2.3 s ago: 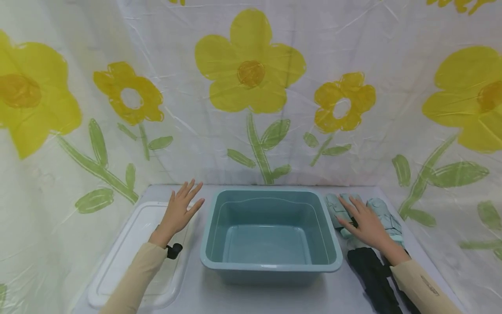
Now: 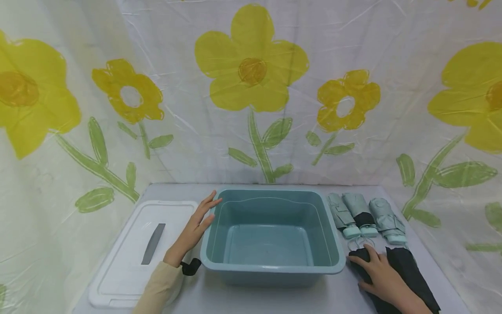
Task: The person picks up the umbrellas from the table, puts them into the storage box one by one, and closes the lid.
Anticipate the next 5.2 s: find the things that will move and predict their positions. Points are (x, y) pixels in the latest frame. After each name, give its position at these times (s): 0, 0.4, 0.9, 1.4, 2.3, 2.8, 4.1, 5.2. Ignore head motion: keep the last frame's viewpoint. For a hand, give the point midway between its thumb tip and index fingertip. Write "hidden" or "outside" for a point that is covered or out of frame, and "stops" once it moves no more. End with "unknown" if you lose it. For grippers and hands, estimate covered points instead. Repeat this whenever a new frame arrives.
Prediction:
black folded umbrella: (375, 282) (375, 282) (364, 271) (362, 251) (357, 226) (341, 218) (302, 211) (266, 219)
right hand: (350, 272) (351, 268) (343, 252) (343, 232) (341, 204) (326, 192) (285, 187) (250, 196)

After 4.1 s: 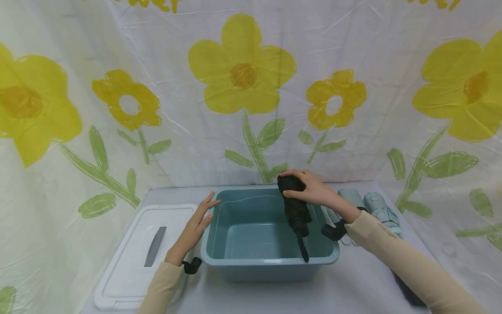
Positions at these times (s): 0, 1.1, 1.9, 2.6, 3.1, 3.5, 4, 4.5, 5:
black folded umbrella: (295, 206) (261, 215) (247, 224) (236, 235) (233, 239) stops
right hand: (279, 184) (246, 194) (232, 204) (222, 217) (219, 223) (220, 226) (223, 226) (222, 224) (221, 220)

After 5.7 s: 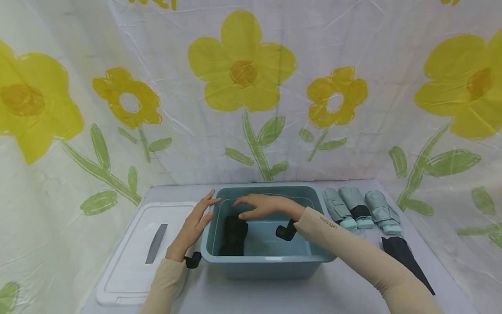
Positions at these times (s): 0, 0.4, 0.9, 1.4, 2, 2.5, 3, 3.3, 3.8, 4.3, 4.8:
black folded umbrella: (408, 262) (408, 262) (408, 262) (408, 262) (408, 262) (408, 262) (408, 262) (408, 262) (408, 262) (408, 262) (393, 268)
right hand: (234, 211) (245, 205) (260, 201) (282, 196) (308, 193) (324, 196) (343, 211) (351, 222) (366, 234) (375, 246) (382, 254)

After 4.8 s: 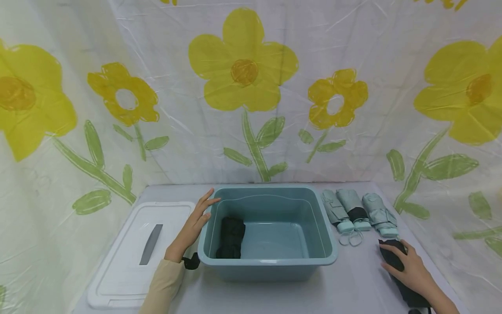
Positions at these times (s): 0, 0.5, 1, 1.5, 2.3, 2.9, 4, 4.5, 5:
black folded umbrella: (404, 274) (402, 272) (401, 269) (395, 263) (376, 247) (359, 235) (347, 219) (346, 215) (337, 215)
right hand: (379, 257) (380, 256) (381, 254) (379, 246) (363, 229) (351, 217) (334, 201) (326, 193) (315, 191)

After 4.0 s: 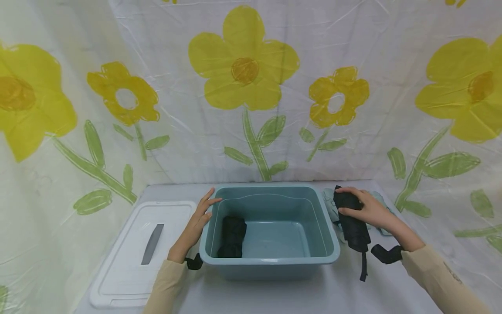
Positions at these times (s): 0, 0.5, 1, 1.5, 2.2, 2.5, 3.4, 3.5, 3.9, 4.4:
black folded umbrella: (352, 220) (346, 213) (333, 211) (321, 209) (298, 209) (291, 210) (267, 216) (266, 217) (261, 225) (258, 231)
right hand: (336, 200) (328, 192) (316, 190) (303, 188) (279, 189) (271, 191) (250, 197) (249, 199) (244, 207) (241, 214)

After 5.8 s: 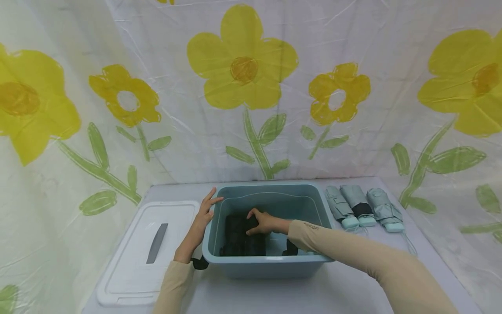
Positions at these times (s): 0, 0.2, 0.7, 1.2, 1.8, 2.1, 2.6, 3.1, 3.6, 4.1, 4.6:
right hand: (244, 226) (244, 227) (242, 225) (244, 216) (244, 201) (251, 191) (270, 177) (289, 177) (303, 180) (315, 179) (317, 189)

